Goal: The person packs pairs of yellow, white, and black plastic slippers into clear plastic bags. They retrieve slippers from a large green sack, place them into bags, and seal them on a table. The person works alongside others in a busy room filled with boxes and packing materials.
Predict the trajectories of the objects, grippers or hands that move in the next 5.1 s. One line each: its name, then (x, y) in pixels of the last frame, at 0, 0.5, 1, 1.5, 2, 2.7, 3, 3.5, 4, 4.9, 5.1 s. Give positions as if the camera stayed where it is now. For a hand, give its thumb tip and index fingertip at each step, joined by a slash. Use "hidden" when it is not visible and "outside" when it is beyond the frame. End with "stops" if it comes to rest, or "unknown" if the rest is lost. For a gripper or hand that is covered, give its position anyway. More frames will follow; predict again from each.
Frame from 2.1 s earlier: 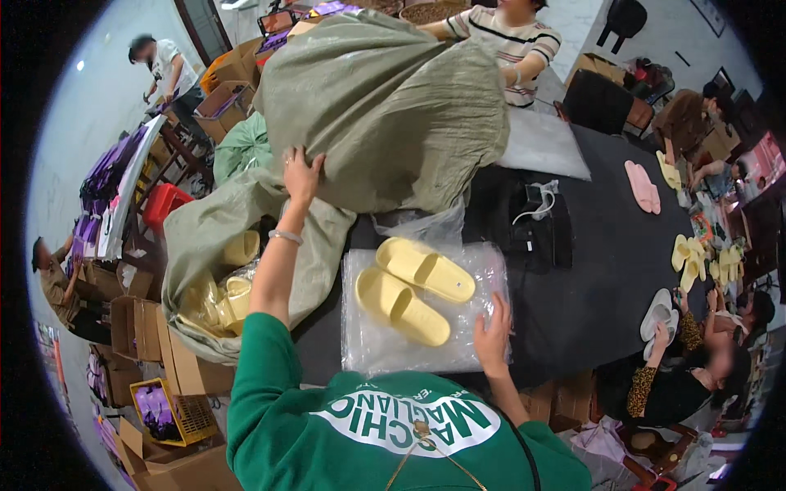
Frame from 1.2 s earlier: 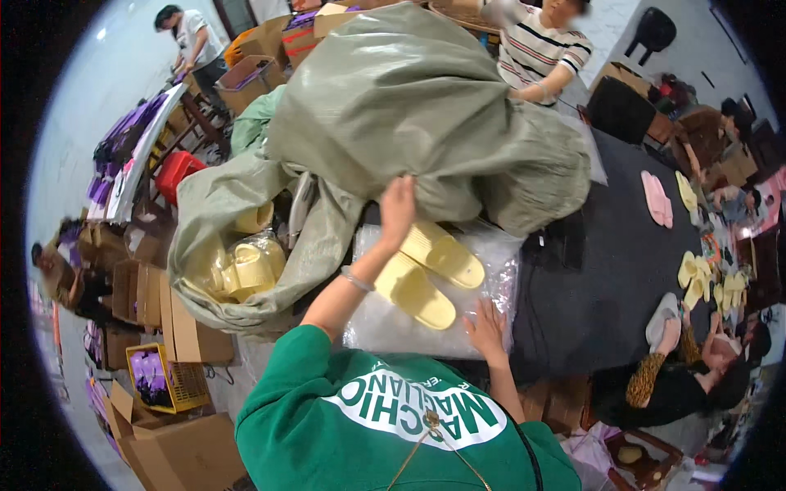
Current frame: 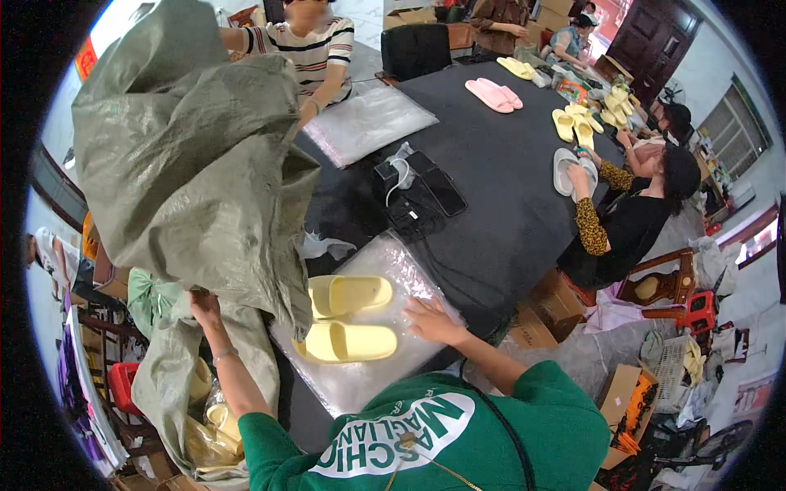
large green woven sack: (196, 166) (213, 162) (210, 159) (247, 154) (255, 154) (251, 155) (257, 154) (257, 168) (232, 217) (243, 197) (236, 195)
left hand: (195, 285)/(199, 277) (208, 286)/(217, 279) (236, 281)/(239, 278) (233, 280)/(231, 279) (238, 270)/(231, 277) (214, 241)/(205, 269) (216, 246)/(217, 252) (205, 281)/(200, 276) (194, 361)/(170, 354) (232, 280)/(212, 267) (228, 275)/(219, 265)

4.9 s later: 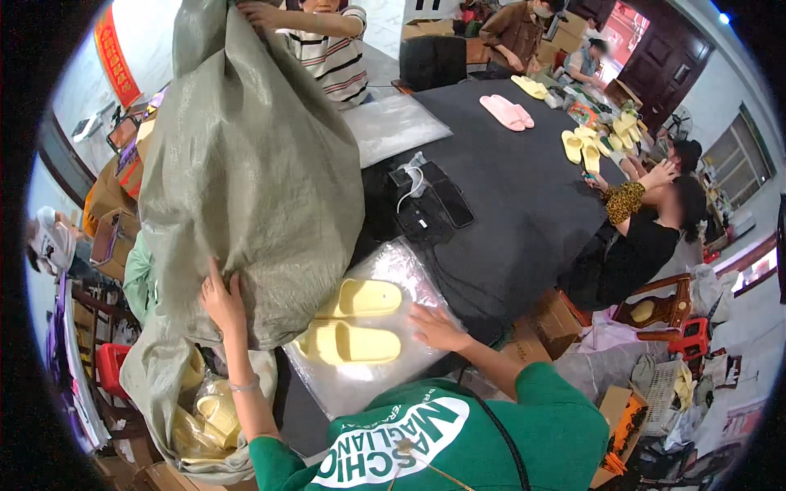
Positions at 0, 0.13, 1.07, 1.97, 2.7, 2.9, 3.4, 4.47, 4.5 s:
large green woven sack: (252, 190) (247, 187) (239, 113) (258, 164) (177, 216) (168, 234) stops
pair of yellow slippers in a clear bag: hidden hidden (264, 257) (264, 257) (264, 257) (264, 257) (265, 253) (302, 300) (302, 300)
left hand: (233, 276)/(213, 260) (228, 270)/(220, 258) (148, 184)/(144, 181) (163, 226)/(165, 236) (165, 292)/(166, 297) (173, 259)/(163, 263) (214, 250)/(211, 254) (313, 358)/(289, 346) (328, 366)/(304, 353)
right hand: (417, 337)/(411, 317) (417, 337)/(411, 317) (417, 336)/(411, 317) (415, 336)/(409, 316) (419, 326)/(414, 310) (398, 282)/(409, 249) (347, 222)/(334, 206) (381, 325)/(373, 304) (377, 328)/(369, 306)

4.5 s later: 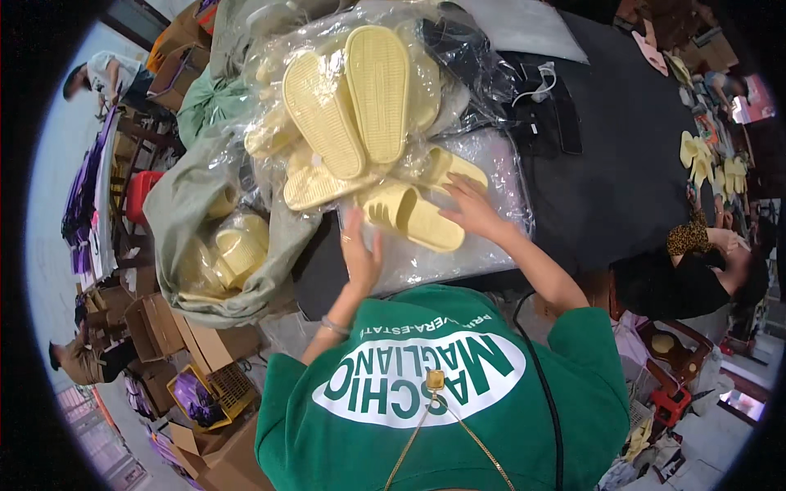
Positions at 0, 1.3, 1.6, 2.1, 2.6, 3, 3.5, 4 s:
pair of yellow slippers: (424, 199) (463, 201) (512, 220) (618, 156) (642, 165) stops
pair of yellow slippers in a clear bag: (350, 104) (350, 104) (350, 104) (350, 104) (350, 104) (383, 159) (421, 179) (450, 202)
left hand: (377, 232)/(356, 209) (404, 264)/(380, 237) (398, 263)/(376, 237) (396, 265)/(375, 238) (356, 174)/(322, 160) (360, 95)/(329, 77) (307, 187)/(313, 185) (354, 252)/(341, 247)
right hand: (444, 211)/(446, 185) (472, 187)/(474, 185) (512, 202)/(516, 194) (634, 159)/(634, 150) (569, 177)/(565, 163) (456, 182)/(465, 151) (520, 205)/(514, 179) (515, 230)/(524, 208)

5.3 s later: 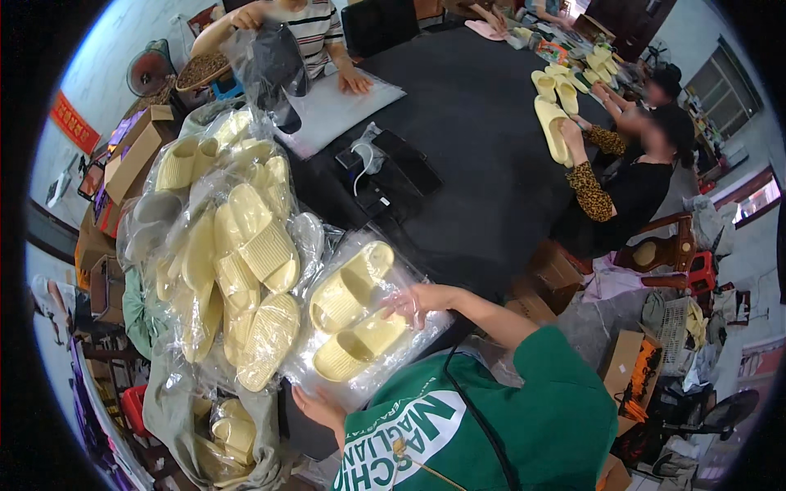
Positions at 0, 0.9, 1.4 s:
left hand: (315, 389)/(300, 385) (331, 381)/(315, 371) (335, 380)/(316, 370)
right hand: (399, 313)/(382, 306) (368, 346)/(368, 323) (350, 339)/(338, 322)

